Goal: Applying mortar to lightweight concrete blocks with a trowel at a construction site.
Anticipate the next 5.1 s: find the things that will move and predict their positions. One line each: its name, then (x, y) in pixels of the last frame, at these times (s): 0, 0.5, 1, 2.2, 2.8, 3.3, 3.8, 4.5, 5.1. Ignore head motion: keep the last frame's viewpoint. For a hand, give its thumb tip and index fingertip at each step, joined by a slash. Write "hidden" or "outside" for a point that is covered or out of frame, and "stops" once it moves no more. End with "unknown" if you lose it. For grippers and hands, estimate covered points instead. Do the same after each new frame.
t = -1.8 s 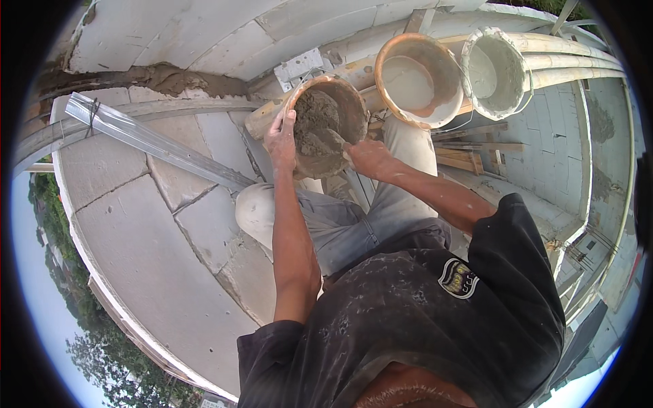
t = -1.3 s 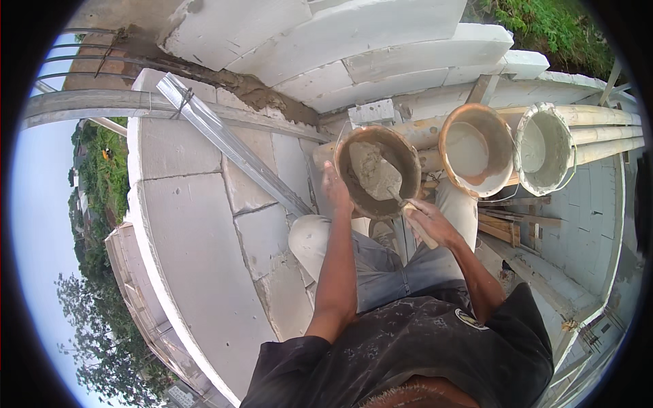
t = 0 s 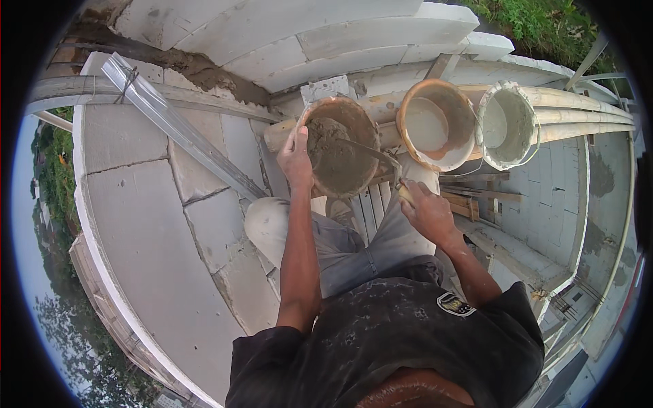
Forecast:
orange mortar bucket: (337, 146) (329, 157) (333, 155) (328, 149) (341, 148) (341, 150) (332, 143) (337, 150) (337, 148)
trowel with wooden handle: (391, 165) (343, 182) (343, 179) outside outside (118, 18) outside (349, 146) (344, 172)
left hand: (303, 129)/(303, 126) (317, 134)/(312, 129) (317, 135)/(313, 130) (288, 146)/(297, 142) (314, 134)/(313, 129) (315, 132)/(313, 126) (289, 140)/(296, 134) (309, 127)/(306, 124) (309, 125)/(311, 122)
right hand: (401, 201)/(407, 185) (362, 198)/(358, 181) (350, 191)/(353, 183) (127, 39)/outside outside (153, 21)/(147, 10) (231, 10)/outside (358, 169)/(360, 154) (354, 192)/(356, 184)

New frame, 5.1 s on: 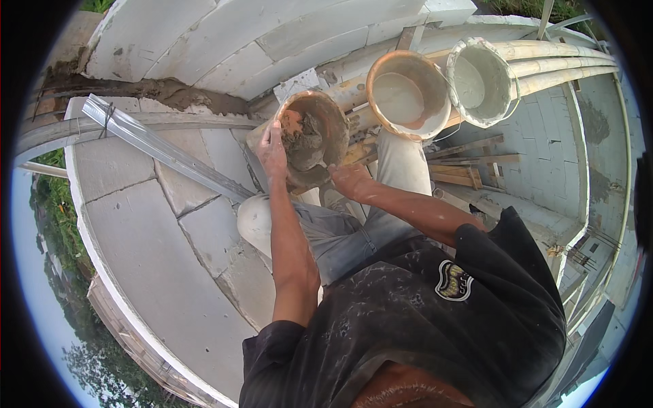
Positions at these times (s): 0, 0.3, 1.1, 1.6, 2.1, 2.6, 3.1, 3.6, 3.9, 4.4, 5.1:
orange mortar bucket: (308, 138) (303, 133) (325, 128) (328, 127) (326, 129) (321, 128) (320, 130) (324, 128) stops
trowel with wooden handle: (321, 160) (374, 129) (413, 111) (384, 113) (491, 101) (466, 100) (489, 96) (350, 119) (339, 119) (342, 138) (340, 147)
left hand: (276, 122)/(278, 119) (259, 131)/(269, 127) (283, 120)/(291, 118) (286, 121)/(291, 119) (282, 122)/(290, 120) (275, 127)/(285, 126) (274, 128)/(285, 127) (283, 123)/(289, 121) (295, 120)/(294, 118) (291, 119)/(291, 117) (297, 118)/(296, 115)
right hand: (334, 178)/(336, 169) (386, 164)/(390, 148) (426, 127)/(431, 119) (419, 144)/(415, 121) (489, 112)/(498, 112) (467, 106)/(472, 103) (492, 114)/(495, 112) (382, 137)/(374, 124) (355, 142)/(352, 133) (358, 154)/(356, 141) (360, 166)/(355, 155)

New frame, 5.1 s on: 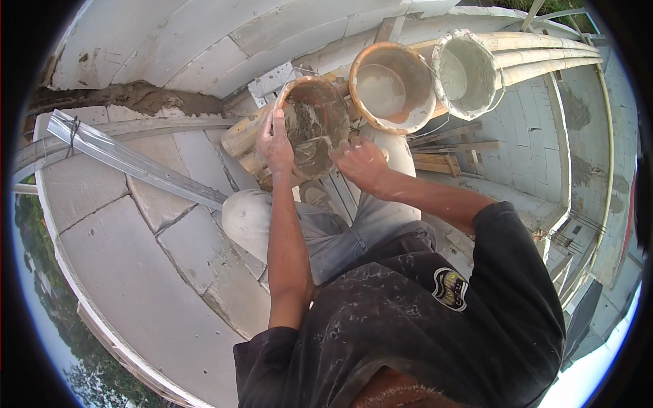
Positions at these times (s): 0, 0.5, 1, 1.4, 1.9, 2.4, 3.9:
trowel with wooden handle: (325, 143) (310, 159) (325, 126) (326, 144) (321, 143) (300, 109) (312, 160)
left hand: (280, 113)/(278, 109) (279, 114)/(280, 111) (268, 114)/(272, 111) (269, 117)/(273, 114) (261, 118)/(267, 118) (256, 119)/(266, 130) (261, 116)/(269, 118)
right hand: (346, 162)/(341, 151) (326, 165)/(324, 157) (342, 156)/(343, 144) (346, 166)/(342, 147) (339, 164)/(337, 151) (321, 152)/(315, 135) (327, 175)/(325, 159)

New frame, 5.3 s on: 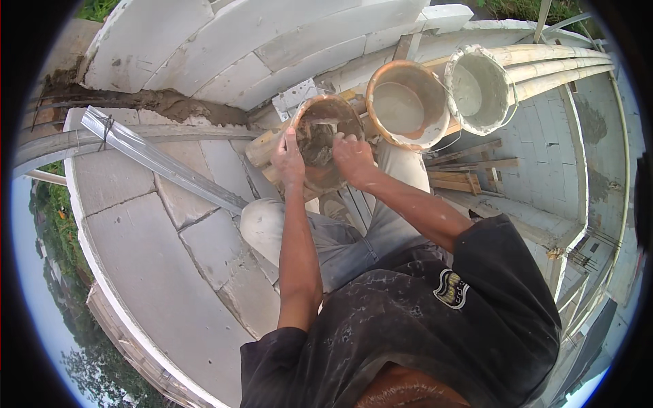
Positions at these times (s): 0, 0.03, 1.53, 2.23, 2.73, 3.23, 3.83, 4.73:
orange mortar bucket: (323, 141) (328, 138) (305, 147) (315, 151) (331, 161) (307, 163) (310, 154) (304, 133)
trowel with wooden handle: (329, 126) (331, 129) (333, 147) (103, 53) (98, 92) (125, 90) (159, 95) (167, 123)
left hand: (288, 129)/(293, 129) (292, 126)/(296, 127) (260, 164)/(272, 159) (278, 150)/(292, 157) (289, 141)/(301, 146) (279, 143)/(283, 147) (289, 142)/(292, 143) (286, 150)/(283, 147)
right hand: (348, 164)/(346, 148) (344, 164)/(342, 149) (357, 170)/(343, 168) (103, 95)/(115, 61) (104, 114)/(118, 100) (130, 108)/(142, 101) (167, 113)/(175, 96) (177, 106)/(170, 127)

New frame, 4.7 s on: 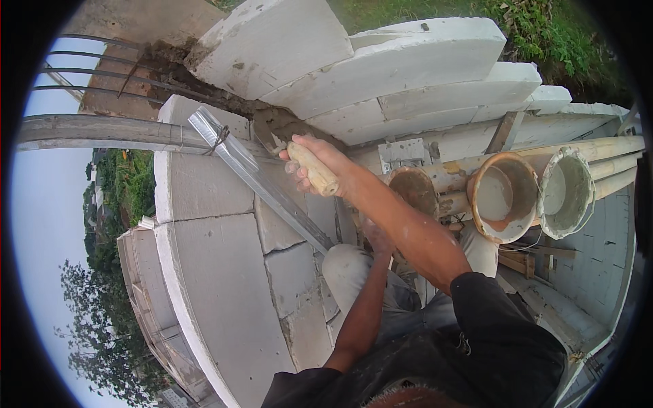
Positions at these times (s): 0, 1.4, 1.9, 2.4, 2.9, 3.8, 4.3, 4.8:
orange mortar bucket: (408, 199) (402, 218) (386, 257) (358, 295) (336, 353) (260, 327) (132, 283) hidden
trowel with wooden handle: (284, 149) (335, 148) (350, 161) (302, 122) (242, 103) (359, 211) hidden hidden
left hand: (387, 210)/(385, 205) (409, 201)/(399, 214) (363, 233)/(355, 261) (336, 290)/(328, 320) (317, 354)/(317, 374) (236, 309)/(236, 342) (115, 255)/(118, 274) unknown
right hand: (298, 135)/(286, 154) (344, 145)/(345, 158) (355, 173)/(367, 166) (322, 126)/(340, 120) (253, 108)/(263, 112) (455, 344)/(479, 255) unknown

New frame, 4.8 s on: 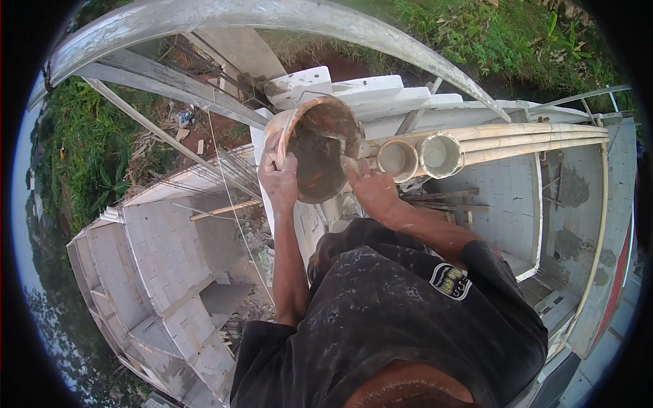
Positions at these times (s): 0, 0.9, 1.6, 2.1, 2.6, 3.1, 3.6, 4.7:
orange mortar bucket: (314, 149) (316, 138) (339, 147) (313, 188) (330, 222) (318, 181) (315, 146) (315, 138)
trowel with wooden handle: (340, 148) (338, 161) (354, 169) (348, 176) (276, 111) (365, 149) (343, 173) (336, 164)
left hand: (289, 157)/(288, 152) (272, 149)/(270, 145) (294, 152)/(288, 159) (287, 203)/(283, 205) (304, 237)/(300, 237) (291, 190)/(286, 191) (279, 154)/(277, 157) (283, 149)/(281, 141)
right hand: (364, 185)/(346, 159) (381, 185)/(358, 166) (386, 195)/(375, 169) (373, 197)/(365, 183) (280, 126)/(286, 108) (382, 180)/(381, 158) (370, 192)/(361, 171) (365, 187)/(353, 169)

